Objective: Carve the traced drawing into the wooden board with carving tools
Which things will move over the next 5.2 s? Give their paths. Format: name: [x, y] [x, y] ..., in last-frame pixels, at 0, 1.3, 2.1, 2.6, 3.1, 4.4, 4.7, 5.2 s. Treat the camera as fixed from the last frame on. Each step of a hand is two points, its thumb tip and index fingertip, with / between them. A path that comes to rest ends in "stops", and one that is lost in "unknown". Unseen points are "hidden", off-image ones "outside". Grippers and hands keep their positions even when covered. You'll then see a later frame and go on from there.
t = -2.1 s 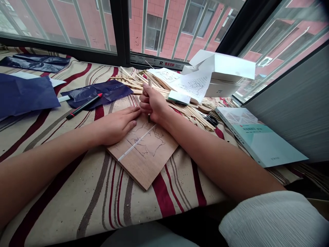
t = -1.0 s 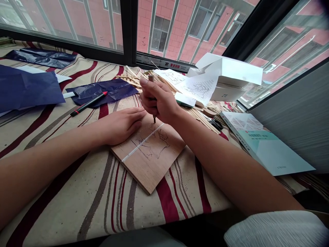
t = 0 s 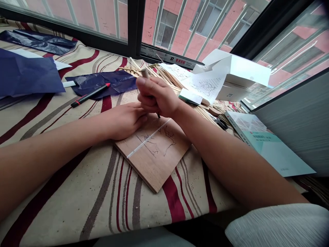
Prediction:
wooden-handled carving knife: [151, 93] [164, 91] [162, 91] [155, 91] [164, 91] [158, 91] [155, 92] [151, 93]
left hand: [149, 117]/[153, 114] [147, 117]/[150, 110] [148, 117]/[149, 111] [147, 118]/[150, 114] [146, 117]/[148, 109] [147, 117]/[149, 111] [147, 117]/[152, 110] [147, 116]/[152, 113]
right hand: [129, 77]/[149, 92] [154, 49]/[163, 85] [150, 58]/[162, 85] [137, 68]/[152, 87] [157, 61]/[166, 84] [139, 58]/[156, 83] [142, 67]/[153, 84] [134, 66]/[153, 85]

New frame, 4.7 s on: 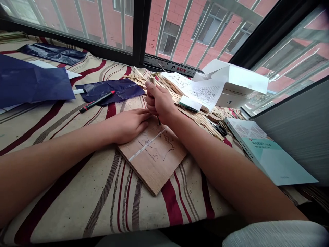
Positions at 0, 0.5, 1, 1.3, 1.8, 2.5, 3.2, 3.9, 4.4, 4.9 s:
wooden-handled carving knife: [156, 100] [153, 101] [158, 105] [159, 101] [161, 100] [158, 101] [162, 100] [159, 100] [165, 103] [171, 108]
right hand: [145, 78]/[154, 93] [138, 78]/[154, 95] [156, 80]/[161, 95] [154, 76]/[158, 92] [158, 65]/[163, 93] [155, 70]/[160, 94] [164, 62]/[165, 93] [156, 66]/[161, 94] [166, 75]/[168, 95] [177, 85]/[172, 96]

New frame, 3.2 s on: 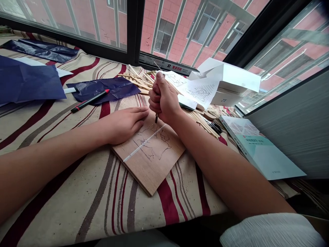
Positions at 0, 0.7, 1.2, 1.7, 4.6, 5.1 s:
wooden-handled carving knife: [158, 99] [155, 99] [161, 102] [167, 106] [167, 103] [168, 108]
right hand: [159, 59]/[161, 92] [150, 64]/[157, 92] [162, 73]/[163, 94] [173, 83]/[168, 95] [170, 80]/[166, 94] [176, 90]/[175, 100]

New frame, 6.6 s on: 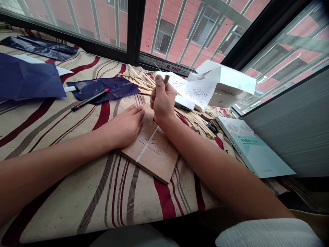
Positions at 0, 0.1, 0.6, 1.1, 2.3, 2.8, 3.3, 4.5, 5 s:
wooden-handled carving knife: [160, 98] [160, 98] [165, 101] [165, 106] [157, 98] [144, 97] [143, 97] [143, 98] [153, 96]
left hand: [143, 120]/[144, 111] [143, 120]/[144, 111] [142, 120]/[142, 110] [142, 120]/[143, 110] [139, 118]/[143, 111] [141, 118]/[146, 116] [142, 117]/[146, 118] [141, 118]/[146, 119] [142, 117]/[147, 115]
right hand: [157, 70]/[158, 90] [158, 72]/[160, 92] [169, 81]/[166, 92] [170, 86]/[170, 96] [148, 74]/[154, 88] [127, 83]/[141, 92] [127, 84]/[140, 91] [126, 84]/[137, 96] [138, 78]/[146, 89]

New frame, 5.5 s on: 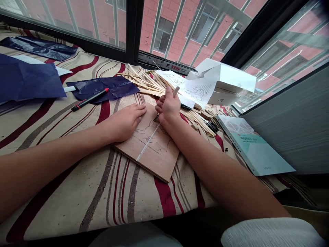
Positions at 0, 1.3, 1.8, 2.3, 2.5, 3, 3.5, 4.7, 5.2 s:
wooden-handled carving knife: [167, 104] [163, 100] [163, 96] [165, 97] [173, 108] [176, 109] stops
left hand: [142, 117]/[146, 110] [144, 117]/[148, 111] [143, 118]/[145, 110] [148, 124]/[152, 119] [148, 125]/[152, 121] [148, 125]/[151, 120] [146, 122]/[148, 118] [150, 130]/[147, 116] [145, 124]/[144, 117]
right hand: [166, 84]/[168, 94] [162, 80]/[163, 91] [164, 72]/[164, 90] [161, 75]/[162, 94] [165, 93]/[172, 99] [192, 125]/[189, 124] [208, 125]/[199, 119] [175, 142]/[162, 129] [176, 143]/[162, 131]

